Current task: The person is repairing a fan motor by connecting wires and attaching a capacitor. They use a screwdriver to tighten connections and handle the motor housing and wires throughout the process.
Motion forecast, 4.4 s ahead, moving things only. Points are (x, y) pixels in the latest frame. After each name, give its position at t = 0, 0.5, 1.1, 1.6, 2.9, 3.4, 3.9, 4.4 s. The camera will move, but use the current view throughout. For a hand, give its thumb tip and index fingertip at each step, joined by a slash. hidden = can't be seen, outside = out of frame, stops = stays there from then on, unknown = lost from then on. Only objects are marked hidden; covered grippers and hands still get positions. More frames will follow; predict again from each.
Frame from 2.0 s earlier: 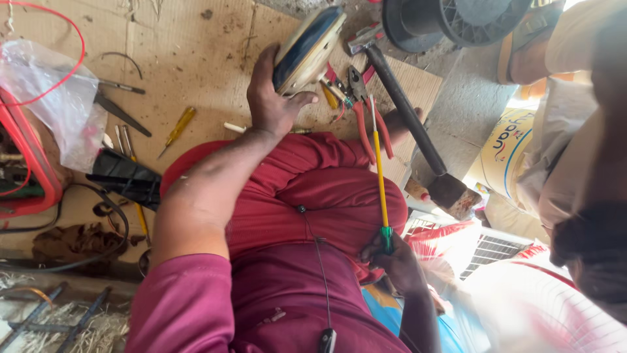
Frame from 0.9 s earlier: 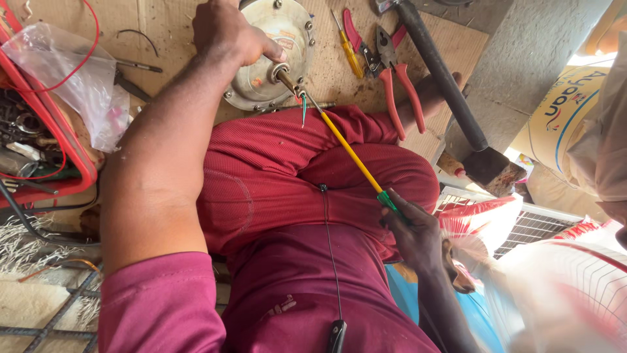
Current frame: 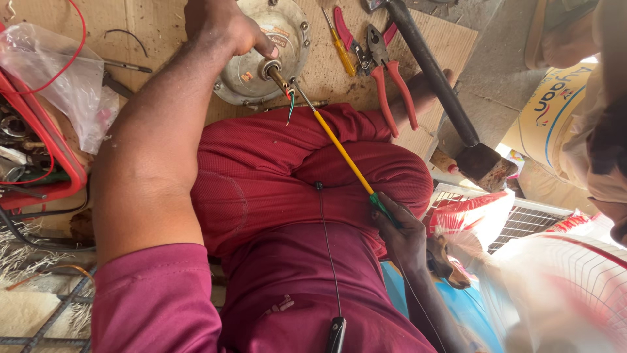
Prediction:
round metal fan motor: (261, 53) (261, 53) (254, 48) (274, 44) (248, 63) (249, 26) (254, 33) (256, 31)
long yellow screwdriver with green handle: (345, 154) (347, 156) (343, 155) (367, 141) hidden (341, 132) (340, 142) (339, 144)
left hand: (272, 49)/(231, 22) (273, 49)/(230, 10) (266, 48)/outside (238, 53)/outside outside outside (266, 40)/outside (267, 39)/outside
right hand: (376, 215)/(380, 193) (375, 218)/(381, 196) (374, 217)/(380, 195) (395, 213)/(397, 194) unknown

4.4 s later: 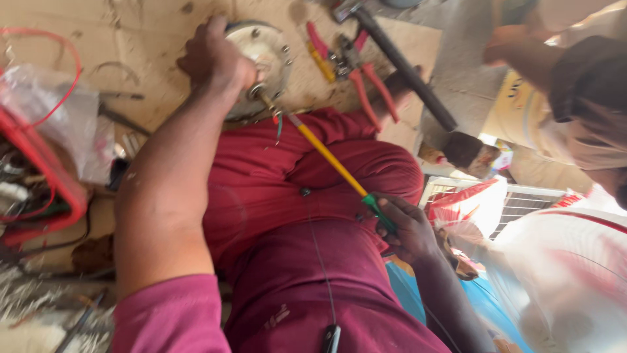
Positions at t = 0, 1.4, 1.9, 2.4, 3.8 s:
left hand: (257, 77)/(223, 30) (258, 79)/(225, 25) (252, 69)/(230, 21) (255, 68)/(228, 56) (241, 71)/(208, 23)
right hand: (383, 203)/(370, 198) (389, 190)/(379, 192) (381, 224)/(379, 210) (380, 249)/(375, 230) (390, 218)/(381, 191)

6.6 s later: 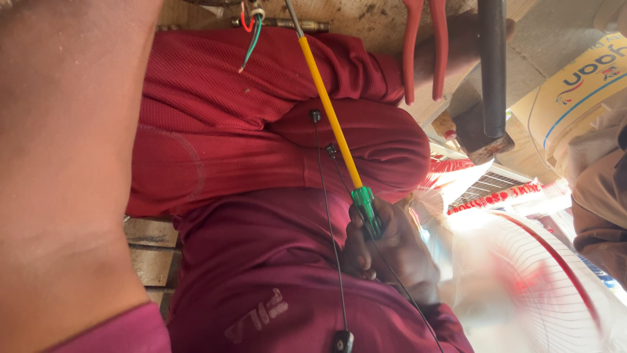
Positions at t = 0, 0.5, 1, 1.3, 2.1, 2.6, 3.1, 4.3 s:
round metal fan motor: hidden (307, 39) (377, 84) (343, 58) outside outside (294, 1) outside
long yellow screwdriver with green handle: (332, 118) (398, 221) (439, 209) (438, 223) (395, 196) (388, 193) (400, 211) (384, 202)
right hand: (353, 246)/(359, 216) (381, 254)/(378, 227) (388, 250)/(389, 239) (398, 248)/(407, 226) (398, 222)/(389, 202) (398, 219)/(387, 201) (397, 227)/(396, 203) (366, 231)/(376, 205)

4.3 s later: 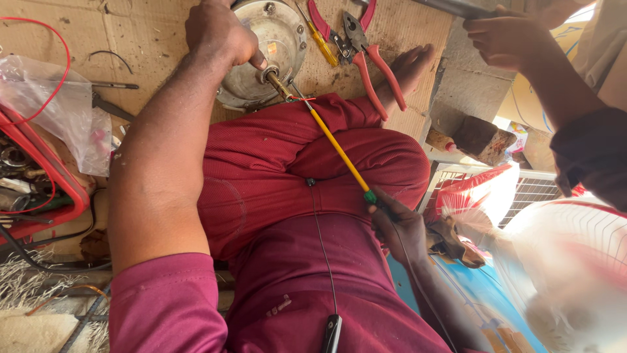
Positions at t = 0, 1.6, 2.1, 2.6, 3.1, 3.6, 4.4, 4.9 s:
round metal fan motor: (261, 55) hidden hidden (265, 63) (257, 55) (231, 42) (240, 45) (263, 32)
long yellow screwdriver with green handle: (340, 150) (327, 107) (334, 108) (358, 120) (344, 19) outside stops
right hand: (371, 211)/(375, 188) (381, 233)/(381, 220) (387, 229)/(386, 218) (397, 233)/(387, 211) (384, 118)/(388, 105) (323, 63)/(336, 56) (296, 69)/(295, 66) outside

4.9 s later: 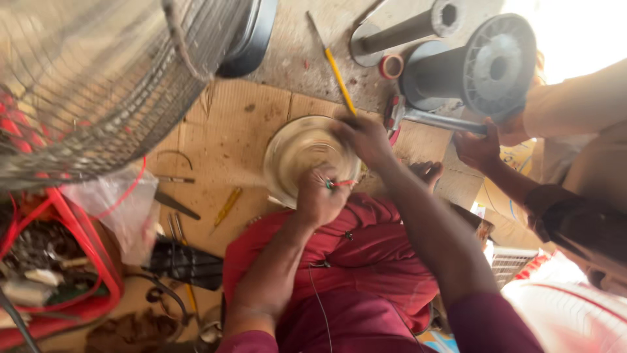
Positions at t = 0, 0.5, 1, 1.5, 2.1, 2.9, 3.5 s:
round metal fan motor: (312, 162) (316, 156) (319, 161) (316, 169) (318, 166) (324, 132) (311, 124)
left hand: (348, 182)/(334, 189) (359, 155)/(349, 173) (344, 169)/(336, 176) (340, 176)/(331, 186) (343, 178)/(332, 186) (349, 147)/(342, 151) (320, 117)/(319, 121)
right hand: (338, 120)/(337, 113) (343, 172)/(344, 176) (373, 228)/(375, 239) (362, 218)/(361, 223) (353, 210)/(352, 212) (353, 160)/(334, 163) (416, 139)/(423, 126)

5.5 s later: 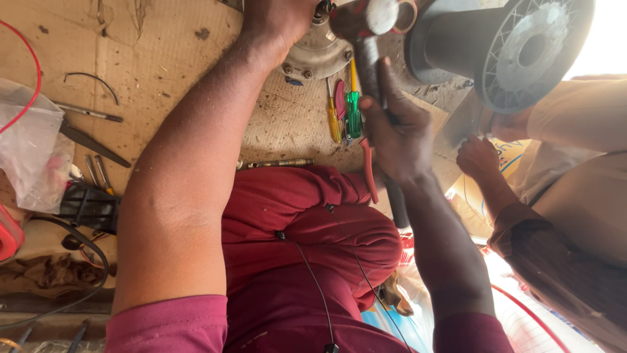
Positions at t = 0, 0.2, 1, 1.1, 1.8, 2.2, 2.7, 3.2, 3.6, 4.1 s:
round metal fan motor: hidden hidden outside (303, 15) (323, 134) (305, 93) (294, 105) (291, 107) stops
hammer with black handle: (380, 113) (492, 117) (427, 159) (434, 158) (443, 162) stops
right hand: (371, 107)/(390, 69) (395, 110)/(405, 73) (406, 132)/(415, 119) (401, 128)/(407, 120) (264, 129)/(267, 105) (325, 179)/(321, 175) (343, 194)/(341, 186) (339, 192)/(338, 184) stops

